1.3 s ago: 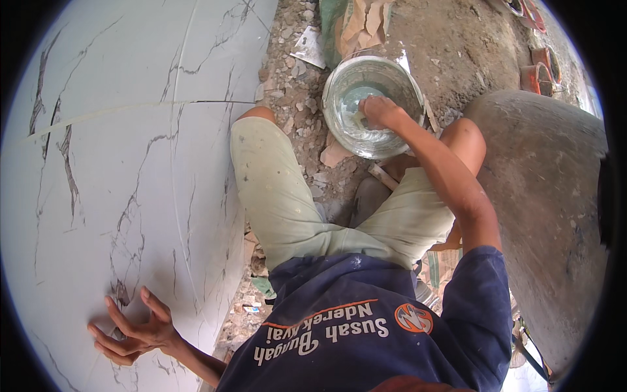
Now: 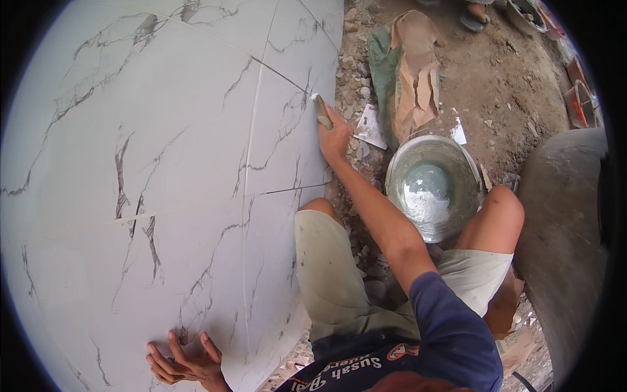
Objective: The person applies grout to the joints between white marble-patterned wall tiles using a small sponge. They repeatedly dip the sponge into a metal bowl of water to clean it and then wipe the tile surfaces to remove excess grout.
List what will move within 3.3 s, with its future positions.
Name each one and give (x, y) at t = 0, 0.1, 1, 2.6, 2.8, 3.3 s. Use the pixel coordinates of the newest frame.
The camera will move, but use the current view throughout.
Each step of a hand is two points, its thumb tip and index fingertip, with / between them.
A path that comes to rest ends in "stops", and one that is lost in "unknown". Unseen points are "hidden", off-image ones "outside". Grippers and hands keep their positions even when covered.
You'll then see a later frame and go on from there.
small grout-stained sponge: (322, 112) (318, 115) (320, 97) (313, 96) (311, 96) (302, 114)
right hand: (324, 120)/(327, 101) (319, 128)/(321, 109) (323, 104)/(326, 89) (312, 96)/(317, 90) (310, 97)/(310, 89) (311, 124)/(307, 103)

